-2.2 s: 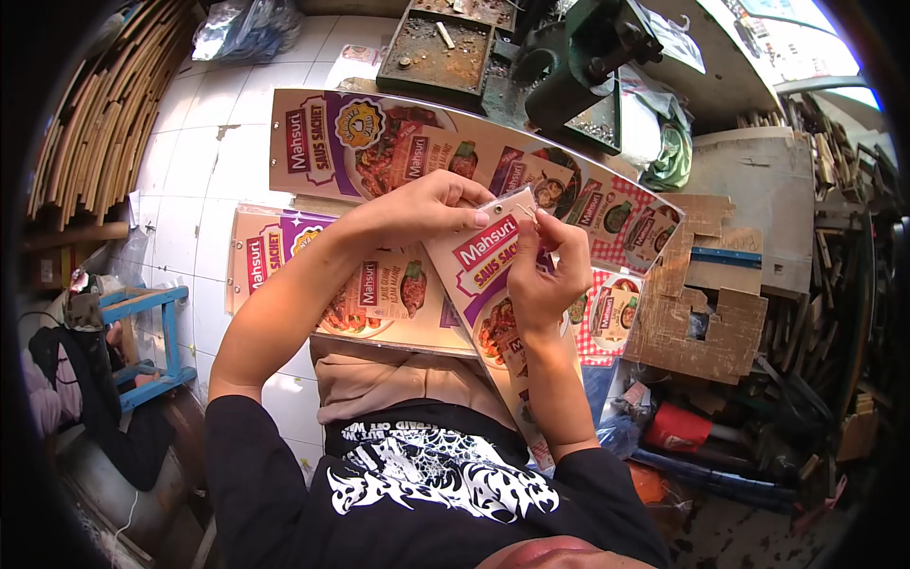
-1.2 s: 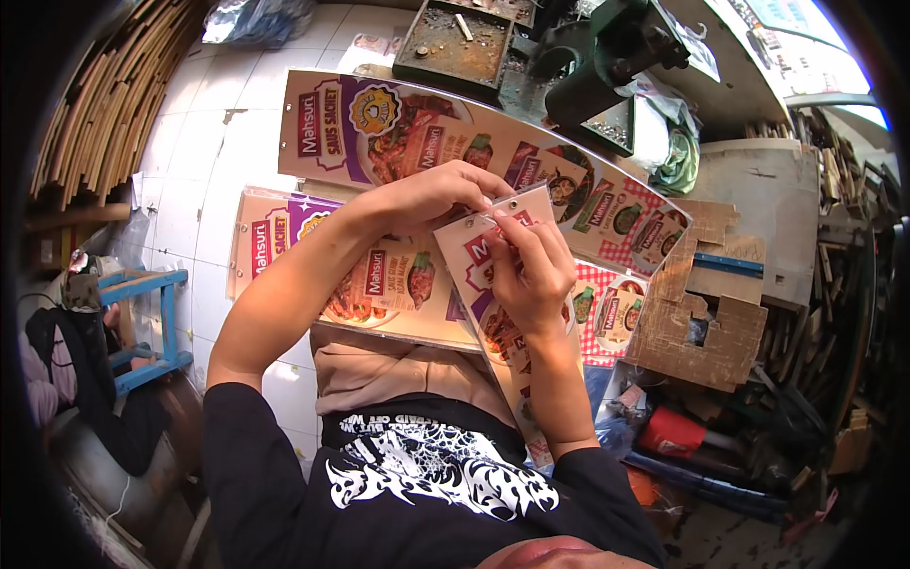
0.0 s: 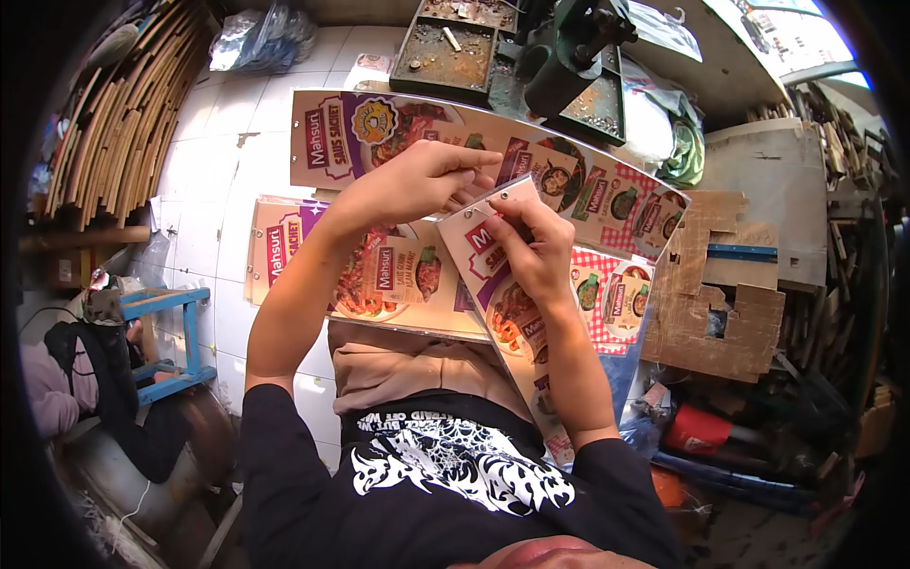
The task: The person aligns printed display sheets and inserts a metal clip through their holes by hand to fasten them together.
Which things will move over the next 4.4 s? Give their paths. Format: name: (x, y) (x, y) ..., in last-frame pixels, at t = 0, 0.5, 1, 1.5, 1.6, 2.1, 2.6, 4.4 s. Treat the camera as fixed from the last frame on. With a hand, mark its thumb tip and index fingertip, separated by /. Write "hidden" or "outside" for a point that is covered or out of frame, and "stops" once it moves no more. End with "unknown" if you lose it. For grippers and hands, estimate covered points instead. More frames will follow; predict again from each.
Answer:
left hand: (473, 180)/(495, 162) (311, 561)/(308, 542) outside (457, 192)/(449, 194) (462, 204)/(459, 199) (451, 213)/(464, 203) (449, 221)/(460, 212) (452, 221)/(455, 207)

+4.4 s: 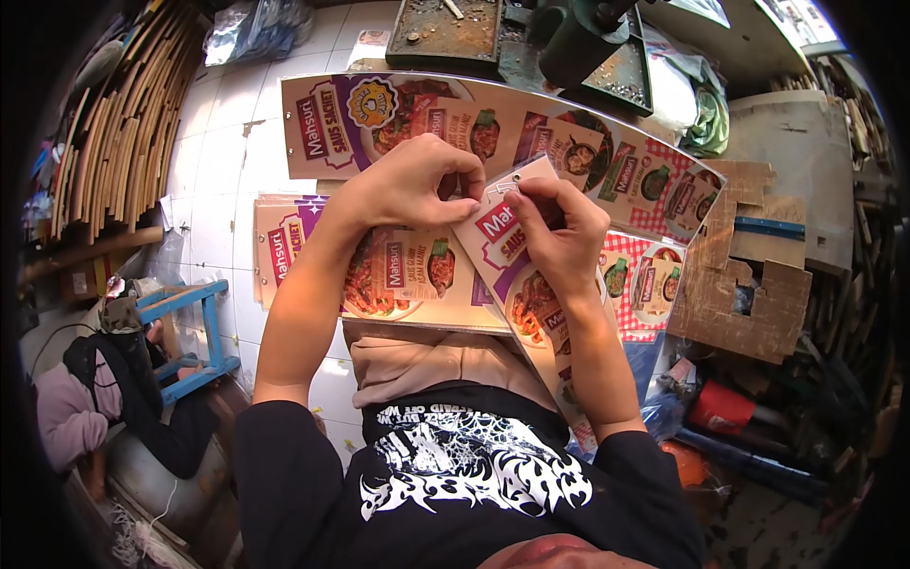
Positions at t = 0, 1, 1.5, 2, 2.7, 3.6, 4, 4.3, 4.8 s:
small metal wire clip: (506, 186) (505, 184) (509, 186) (510, 185) (509, 186) (509, 189) (523, 198) (508, 199) (489, 201)
left hand: (465, 209)/(467, 193) (470, 206)/(467, 189) (465, 203)/(478, 190) (466, 207)/(471, 196) (470, 205)/(461, 189) (472, 195)/(469, 176) (470, 214)/(499, 179) (472, 215)/(496, 207) (468, 209)/(486, 206)
right hand: (512, 195)/(521, 186) (510, 195)/(522, 187) (514, 196)/(526, 188) (513, 195)/(524, 187) (513, 194)/(525, 189) (515, 196)/(527, 188) (522, 206)/(539, 199) (512, 208)/(521, 196) (501, 208)/(504, 193)

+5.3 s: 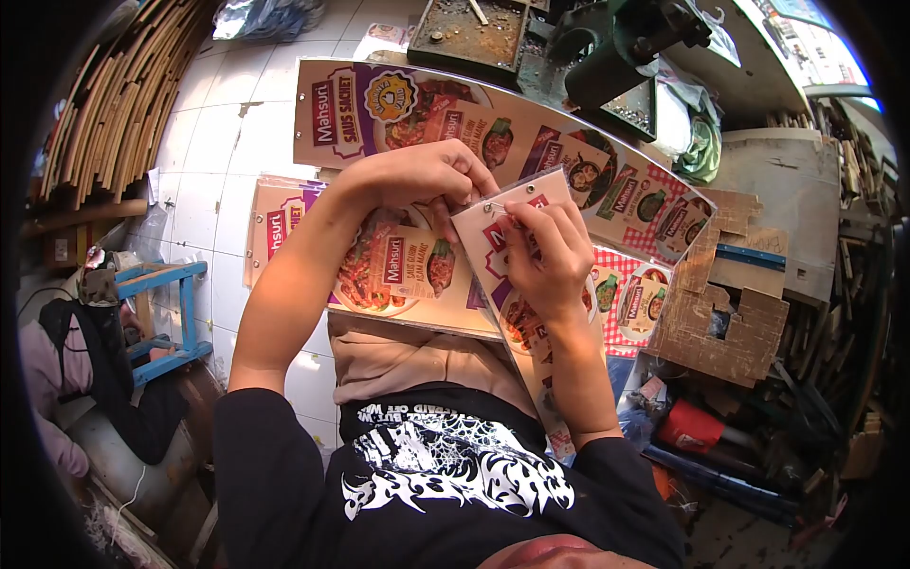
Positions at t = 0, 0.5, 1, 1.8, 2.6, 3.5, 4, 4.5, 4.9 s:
left hand: (464, 204)/(496, 211) (490, 215)/(495, 213) (495, 216)/(495, 215) (488, 218)/(498, 211) (495, 215)/(491, 214) (495, 203)/(493, 210) (494, 200)/(493, 210) (501, 204)/(495, 214) (502, 209)/(496, 216)

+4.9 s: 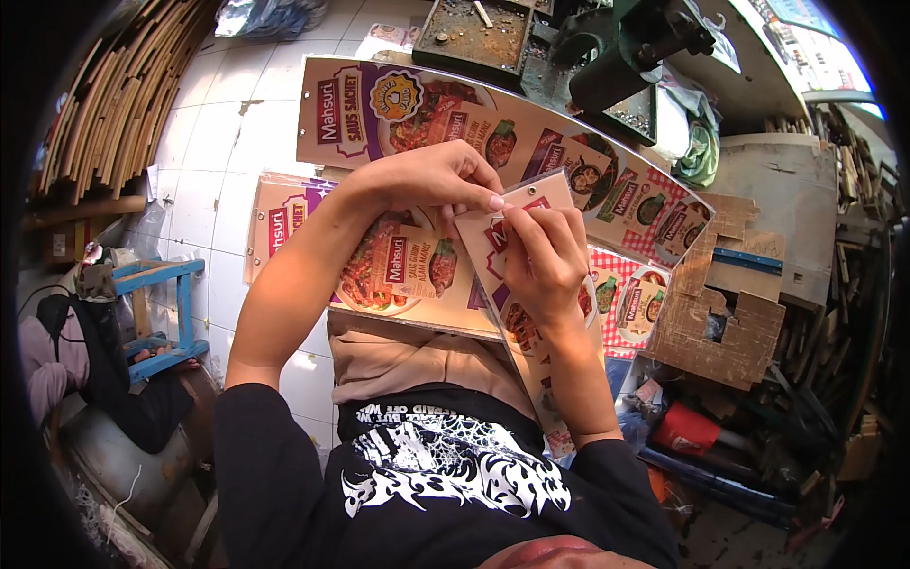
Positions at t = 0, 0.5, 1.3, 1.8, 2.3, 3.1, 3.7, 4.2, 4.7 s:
printed Mahsuri display sheet with grey back: (530, 310) (530, 310) (531, 310) (536, 313) (539, 314) (539, 312) (553, 341) (496, 359) (500, 350)
small metal wire clip: (502, 209) (501, 206) (543, 199) (542, 194) (552, 198) (549, 198) (616, 231) (540, 261) (577, 256)
left hand: (505, 210)/(498, 216) (502, 211)/(495, 215) (508, 207)/(519, 189) (509, 209)/(522, 192) (503, 210)/(519, 191) (507, 208)/(519, 190) (481, 257)/(509, 234) (492, 269)/(528, 241) (494, 257)/(520, 236)
right hand: (518, 224)/(511, 209) (523, 228)/(507, 205) (544, 212)/(556, 197) (544, 215)/(552, 200) (547, 217)/(560, 200) (554, 213)/(564, 201) (606, 229)/(598, 213) (511, 282)/(517, 256) (558, 262)/(571, 248)

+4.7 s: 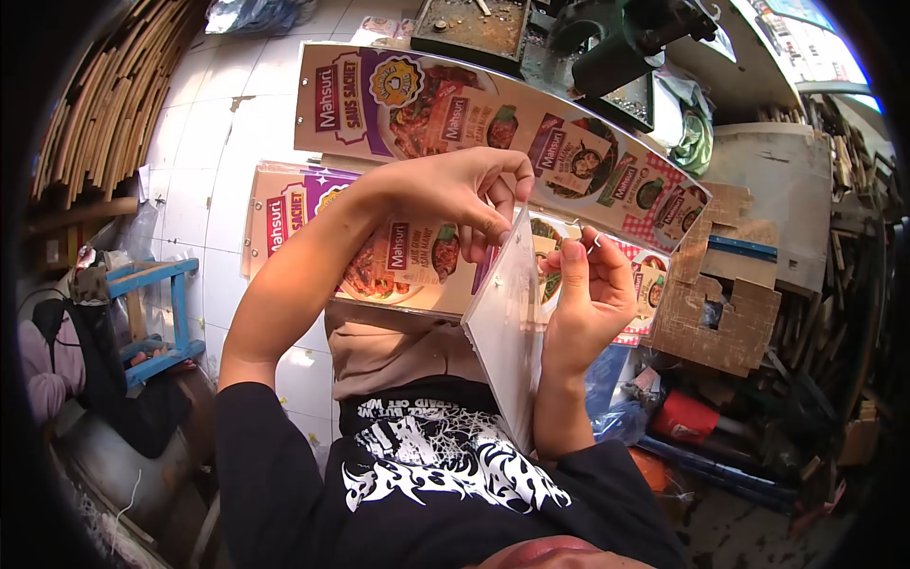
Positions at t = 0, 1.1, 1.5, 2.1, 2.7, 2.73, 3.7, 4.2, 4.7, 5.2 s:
printed Mahsuri display sheet with grey back: (508, 334) (513, 321) (522, 305) stops
small metal wire clip: (583, 238) (550, 228) (528, 233) (524, 222) (528, 227) (528, 227) (542, 211) (547, 209) (539, 215) (540, 202)
left hand: (499, 241)/(524, 219) (490, 249)/(529, 227) (509, 214)/(533, 202) (515, 210)/(535, 196) (518, 211)/(539, 199) (518, 212)/(539, 200) (500, 230)/(535, 201) (503, 223)/(533, 197) (515, 213)/(534, 203) (479, 207)/(476, 201)
right hand: (565, 244)/(577, 230) (543, 247)/(563, 229) (538, 239)/(547, 224) (526, 232)/(537, 220) (526, 240)/(537, 237) (526, 241)/(538, 238) (543, 234)/(553, 229) (547, 231)/(555, 224) (538, 234)/(547, 232) (545, 218)/(549, 217)

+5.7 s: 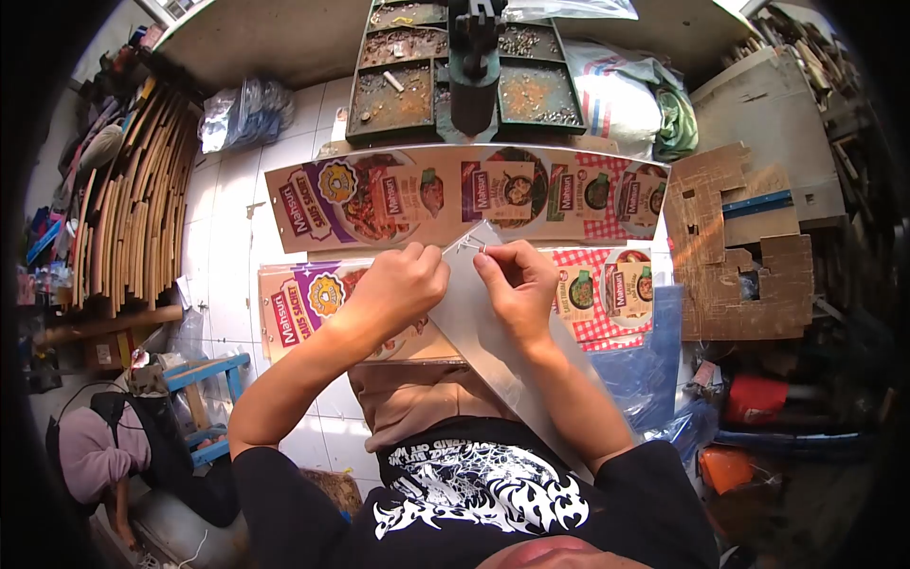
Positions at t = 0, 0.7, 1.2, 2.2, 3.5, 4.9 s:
left hand: (425, 280)/(422, 277) (424, 276)/(427, 267) (306, 219)/(302, 222) (428, 281)/(441, 266) (460, 269)/(461, 254) (455, 271)/(456, 257)

